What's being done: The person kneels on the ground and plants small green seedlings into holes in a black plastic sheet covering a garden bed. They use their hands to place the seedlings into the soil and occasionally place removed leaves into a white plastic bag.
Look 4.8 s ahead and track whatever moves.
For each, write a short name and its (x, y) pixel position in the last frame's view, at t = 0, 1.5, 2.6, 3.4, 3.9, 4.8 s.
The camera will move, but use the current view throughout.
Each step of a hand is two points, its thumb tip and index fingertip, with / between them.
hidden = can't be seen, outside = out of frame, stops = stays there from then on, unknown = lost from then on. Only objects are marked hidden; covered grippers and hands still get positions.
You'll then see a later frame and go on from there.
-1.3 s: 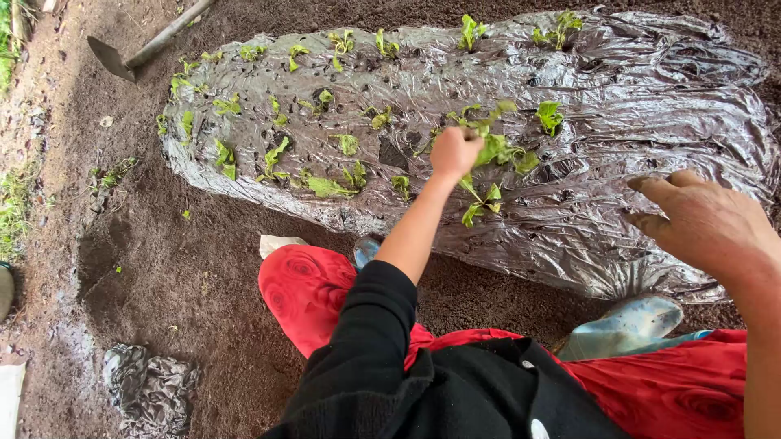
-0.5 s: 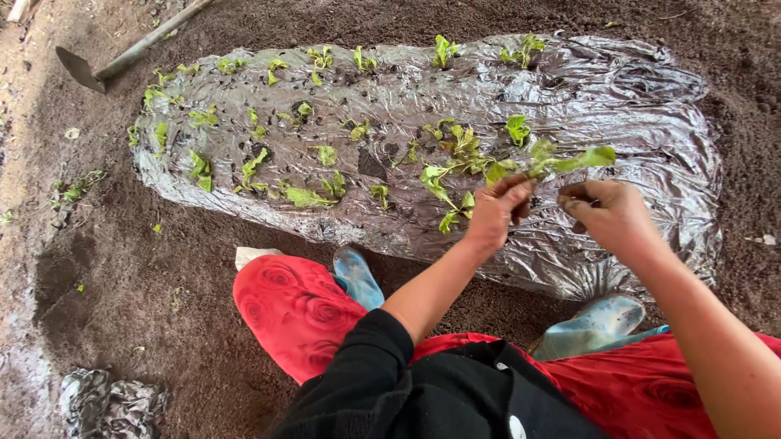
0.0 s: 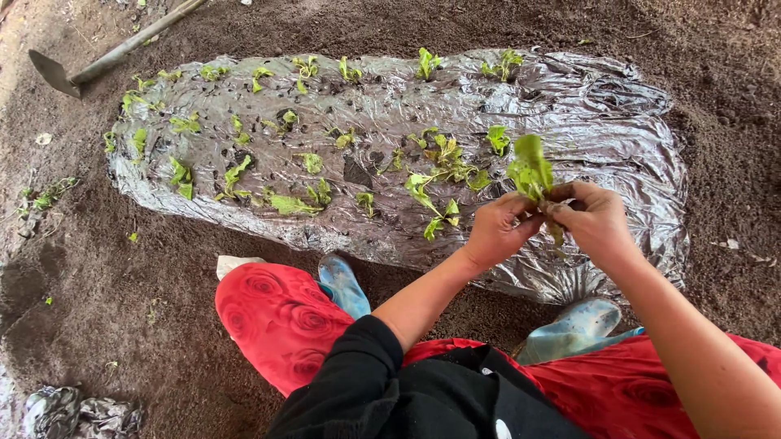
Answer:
green seedling with long broad leaves: (532, 177) (572, 215) (588, 228) (559, 212) (560, 218) (558, 219)
left hand: (546, 215)/(541, 208) (562, 224)/(555, 229) (576, 238)/(572, 242) (553, 227)/(545, 229) (549, 232)/(544, 231) (548, 233)/(542, 228)
right hand: (544, 208)/(544, 192) (617, 257)/(616, 248) (601, 249)/(612, 245) (569, 238)/(578, 227) (554, 234)/(580, 219) (557, 243)/(579, 221)

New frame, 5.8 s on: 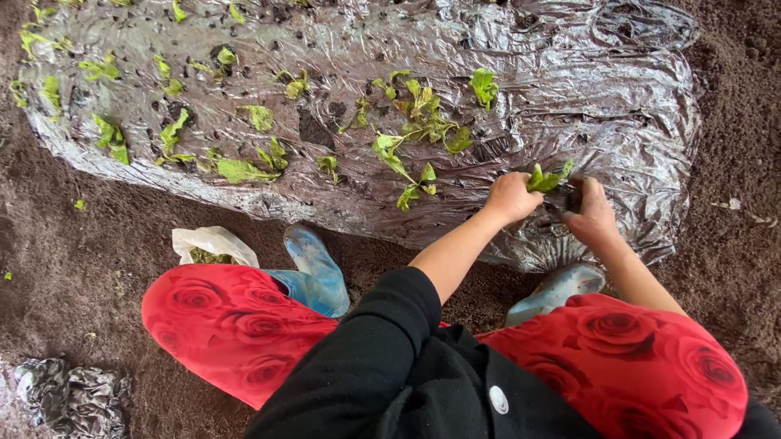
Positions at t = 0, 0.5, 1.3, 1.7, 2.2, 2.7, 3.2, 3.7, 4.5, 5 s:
green seedling with long broad leaves: (548, 179) (549, 181) (552, 181) (551, 180) (564, 193) (568, 198) (571, 204) (570, 213) (578, 210) (578, 218)
left hand: (541, 198)/(535, 190) (542, 199)/(534, 186) (541, 199)/(537, 191) (546, 199)/(540, 190) (549, 208)/(545, 198) (546, 214)/(547, 209) (534, 216)/(540, 206) (504, 232)/(533, 223) (526, 232)/(553, 217) (489, 239)/(529, 218)
right hand: (565, 215)/(574, 185) (558, 227)/(553, 220) (556, 240)/(552, 217) (564, 234)/(557, 218) (562, 237)/(561, 215) (561, 229)/(564, 222) (585, 222)/(588, 215) (583, 236)/(580, 211) (606, 223)/(595, 206) (676, 198)/(677, 164)

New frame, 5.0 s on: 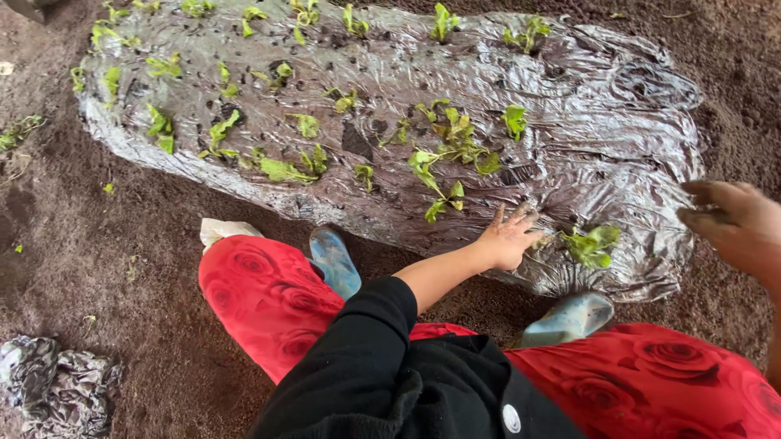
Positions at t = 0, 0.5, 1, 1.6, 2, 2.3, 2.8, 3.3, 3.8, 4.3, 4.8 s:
green seedling with rounded leaves: (471, 154) (471, 154) (482, 156) (552, 156) (561, 160) (576, 162) (579, 89) (642, 76) (607, 113) (593, 117) (594, 124)
left hand: (509, 248)/(547, 233) (455, 155)/(462, 159) (473, 143)/(477, 146) (551, 153)/(572, 116) (563, 152)/(589, 119) (548, 174)/(555, 187) (603, 126)/(605, 129) (626, 109)/(614, 122) (615, 131)/(597, 139) (609, 134)/(592, 139) (605, 139)/(589, 144)
right hand: (682, 214)/(683, 188) (534, 316)/(529, 271) (548, 287)/(532, 269) (575, 163)/(595, 162) (587, 169)/(595, 175) (602, 175)/(601, 165) (646, 153)/(658, 116) (699, 121)/(710, 103) (608, 151)/(618, 129) (607, 150)/(624, 127) (618, 149)/(628, 129)

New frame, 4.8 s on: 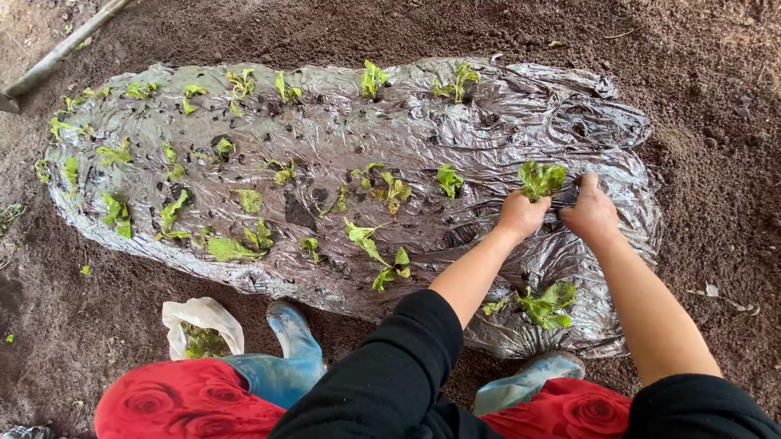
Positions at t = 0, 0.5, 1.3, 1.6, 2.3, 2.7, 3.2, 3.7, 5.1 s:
green seedling with rounded leaves: (541, 180) (541, 181) (545, 183) (545, 184) (549, 185) (548, 186) (547, 186) (552, 187) (571, 188)
left hand: (554, 198)/(541, 200) (552, 201)/(543, 204) (557, 205)/(547, 203) (557, 206)/(550, 200) (559, 207)/(548, 206) (556, 208)/(546, 207) (551, 210)/(540, 217) (562, 215)/(544, 211) (555, 215)/(557, 209)
right hand: (568, 210)/(577, 186) (568, 207)/(587, 178) (574, 235)/(563, 220) (571, 234)/(566, 216) (568, 215)/(566, 211) (566, 217)/(571, 214) (574, 215)/(570, 207) (574, 223)/(570, 212) (563, 235)/(569, 228)

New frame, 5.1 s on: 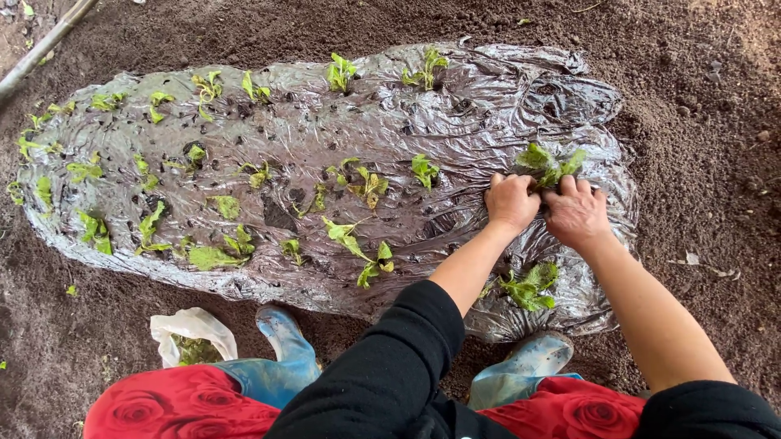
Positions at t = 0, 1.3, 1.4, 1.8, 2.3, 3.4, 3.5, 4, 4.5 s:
small thin-stemmed green seedling: (371, 260) (371, 260) (371, 260) (372, 260) hidden (481, 130) (485, 115) (482, 42) (491, 48)
left hand: (534, 195)/(536, 188) (359, 254)/(359, 248) (351, 240)/(350, 234) (357, 230)/(359, 225) (426, 249)/(423, 244) (507, 142)/(496, 141) (501, 127)/(490, 125) (489, 52)/(488, 51) (505, 54)/(504, 51)

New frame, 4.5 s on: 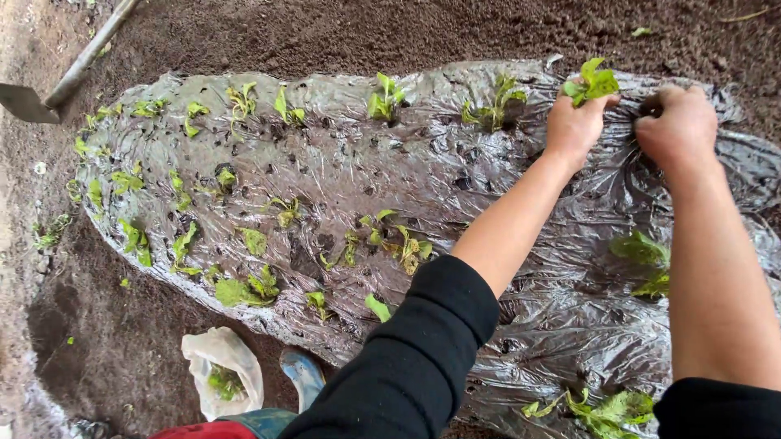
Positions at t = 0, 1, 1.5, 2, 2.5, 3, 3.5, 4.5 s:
small thin-stemmed green seedling: (591, 84) (603, 95) (604, 92) (612, 100) (607, 96) (613, 96) (624, 98) (660, 96)
left hand: (612, 96)/(611, 90) (624, 105)/(636, 108) (621, 106)/(634, 107) (629, 111)/(636, 109) (627, 104)/(635, 109) (631, 105)/(640, 118) (639, 111)/(634, 106) (662, 115)/(650, 124)
right hand: (653, 121)/(645, 109) (666, 141)/(674, 126) (669, 132)/(682, 124) (636, 124)/(706, 102) (686, 131)/(688, 115) (677, 135)/(651, 131) (685, 146)/(672, 119) (680, 143)/(661, 116)

